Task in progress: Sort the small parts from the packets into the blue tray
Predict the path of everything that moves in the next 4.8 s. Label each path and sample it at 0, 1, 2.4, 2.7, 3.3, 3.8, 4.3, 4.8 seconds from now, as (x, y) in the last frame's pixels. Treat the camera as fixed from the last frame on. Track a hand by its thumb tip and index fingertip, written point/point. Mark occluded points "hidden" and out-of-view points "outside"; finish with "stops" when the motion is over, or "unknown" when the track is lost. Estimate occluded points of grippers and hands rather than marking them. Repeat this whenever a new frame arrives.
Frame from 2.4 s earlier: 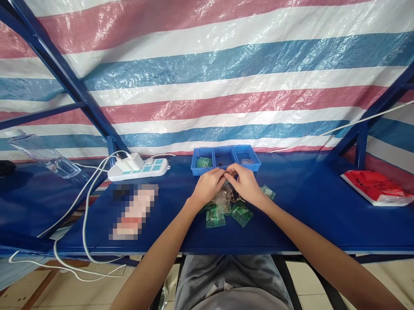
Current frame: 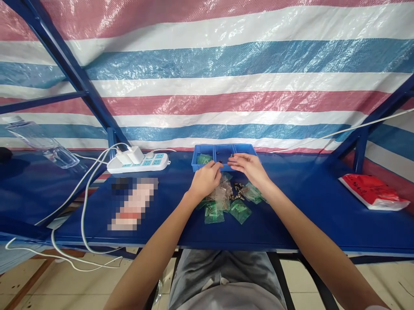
right hand: (234, 158)/(234, 157) (232, 176)/(227, 178) (231, 170)/(229, 173) (232, 169)/(230, 171) (232, 168)/(232, 168) (231, 169)/(230, 171) (232, 168)/(232, 167) (232, 172)/(229, 170)

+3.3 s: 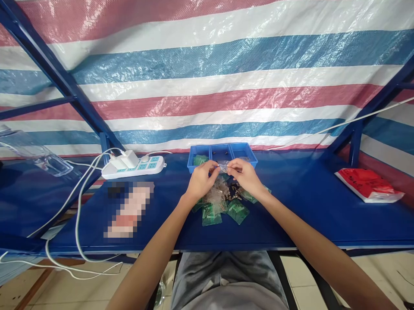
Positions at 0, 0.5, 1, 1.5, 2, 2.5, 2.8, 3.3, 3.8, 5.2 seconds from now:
small clear plastic packet: (223, 166) (224, 171) (223, 169) (221, 170) (224, 168) (223, 166) (232, 154) (243, 159) stops
left hand: (219, 169)/(219, 169) (221, 172)/(221, 174) (220, 176)/(221, 166) (218, 169)/(221, 169) (223, 175)/(223, 168) (220, 172)/(221, 171) (218, 171)/(221, 170) (216, 173)/(218, 173) (217, 176)/(219, 177) (215, 166)/(218, 165)
right hand: (228, 169)/(228, 169) (227, 170)/(226, 172) (228, 169)/(228, 167) (228, 173)/(225, 170) (225, 170)/(226, 174) (226, 168)/(225, 170) (238, 158)/(235, 157) (230, 173)/(227, 174) (230, 176)/(224, 179) (227, 169)/(228, 168)

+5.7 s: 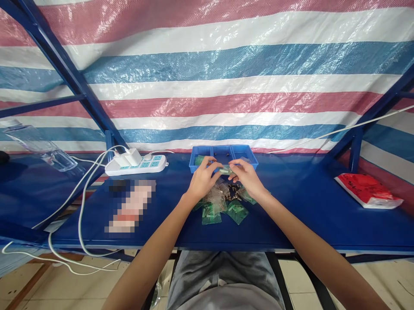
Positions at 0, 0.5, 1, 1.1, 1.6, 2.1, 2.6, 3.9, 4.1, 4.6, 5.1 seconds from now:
small green plastic packet: (224, 171) (224, 164) (223, 170) (224, 168) (224, 167) (206, 159) (202, 159) stops
left hand: (220, 171)/(223, 168) (223, 171)/(221, 161) (224, 174)/(226, 166) (222, 172)/(226, 165) (226, 176)/(226, 163) (208, 159)/(208, 156) (202, 165)/(204, 159) (210, 166)/(217, 165) (210, 166)/(217, 165) (213, 169)/(218, 165) (217, 173)/(223, 171)
right hand: (230, 164)/(229, 164) (228, 166)/(232, 174) (228, 165)/(229, 173) (229, 165)/(226, 171) (231, 165)/(229, 166) (229, 166)/(226, 164) (227, 171)/(223, 173) (240, 168)/(234, 164) (240, 168)/(234, 164) (228, 179)/(223, 181) (230, 182)/(227, 187)

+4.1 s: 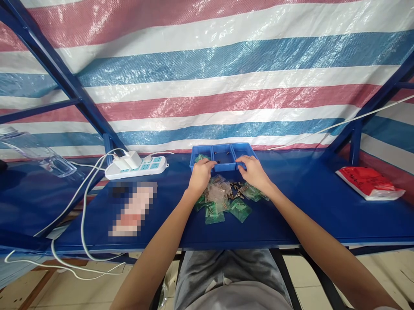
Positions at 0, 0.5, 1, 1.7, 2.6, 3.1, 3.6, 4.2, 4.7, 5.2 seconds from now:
small dark part: hidden hidden (226, 179) (225, 172) (225, 171) (227, 172) (225, 169) stops
left hand: (211, 165)/(218, 164) (214, 168)/(219, 164) (219, 172)/(224, 170) (225, 176)/(224, 177) (224, 174)/(225, 174) (226, 173)/(227, 171) (221, 171)/(227, 168) (225, 174)/(226, 171) (226, 174)/(225, 172) (225, 171)/(227, 169)
right hand: (240, 166)/(235, 163) (229, 178)/(224, 180) (231, 180)/(229, 186) (228, 172)/(224, 172) (227, 171)/(225, 174) (228, 173)/(224, 174) (226, 171)/(226, 177) (227, 169)/(229, 175) (229, 169)/(227, 171) (228, 168)/(227, 172)

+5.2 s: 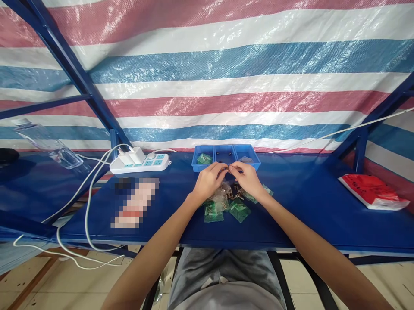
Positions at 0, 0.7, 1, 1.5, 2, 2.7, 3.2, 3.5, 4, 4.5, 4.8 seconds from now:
small clear plastic packet: hidden hidden hidden hidden hidden (222, 179) (223, 169) stops
left hand: (226, 171)/(228, 169) (226, 170)/(230, 167) (225, 169)/(229, 167) (221, 167)/(224, 163) (218, 167)/(222, 164) (219, 178)/(220, 175) (221, 171)/(226, 166) (224, 170)/(225, 165) (222, 169)/(222, 172) (224, 175)/(223, 173) (224, 175)/(222, 174)
right hand: (230, 168)/(228, 172) (228, 170)/(228, 173) (228, 170)/(228, 171) (228, 167)/(231, 168) (234, 165)/(232, 165) (227, 179)/(223, 182) (227, 174)/(225, 171) (227, 172)/(227, 172) stops

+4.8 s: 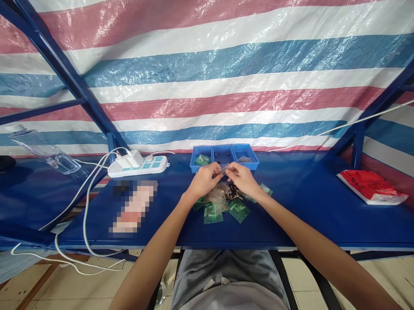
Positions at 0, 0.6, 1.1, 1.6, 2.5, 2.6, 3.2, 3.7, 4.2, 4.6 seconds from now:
small clear plastic packet: (223, 171) (223, 168) (222, 170) (224, 167) (242, 155) (243, 159) stops
small dark part: hidden hidden hidden hidden hidden hidden hidden (226, 179) (225, 173) (224, 171)
left hand: (222, 175)/(220, 174) (222, 177)/(224, 165) (221, 170)/(222, 169) (224, 174)/(224, 168) (219, 171)/(224, 162) (219, 171)/(223, 166) (218, 176)/(222, 176) (221, 179)/(221, 180) (225, 173)/(226, 175) (223, 171)/(225, 173)
right hand: (226, 171)/(227, 174) (226, 169)/(227, 173) (223, 171)/(221, 170) (225, 168)/(225, 173) (243, 156)/(241, 156) (246, 156)/(245, 152) (230, 181)/(230, 182) (228, 179)/(228, 183) (226, 175)/(225, 176) (227, 172)/(225, 173)

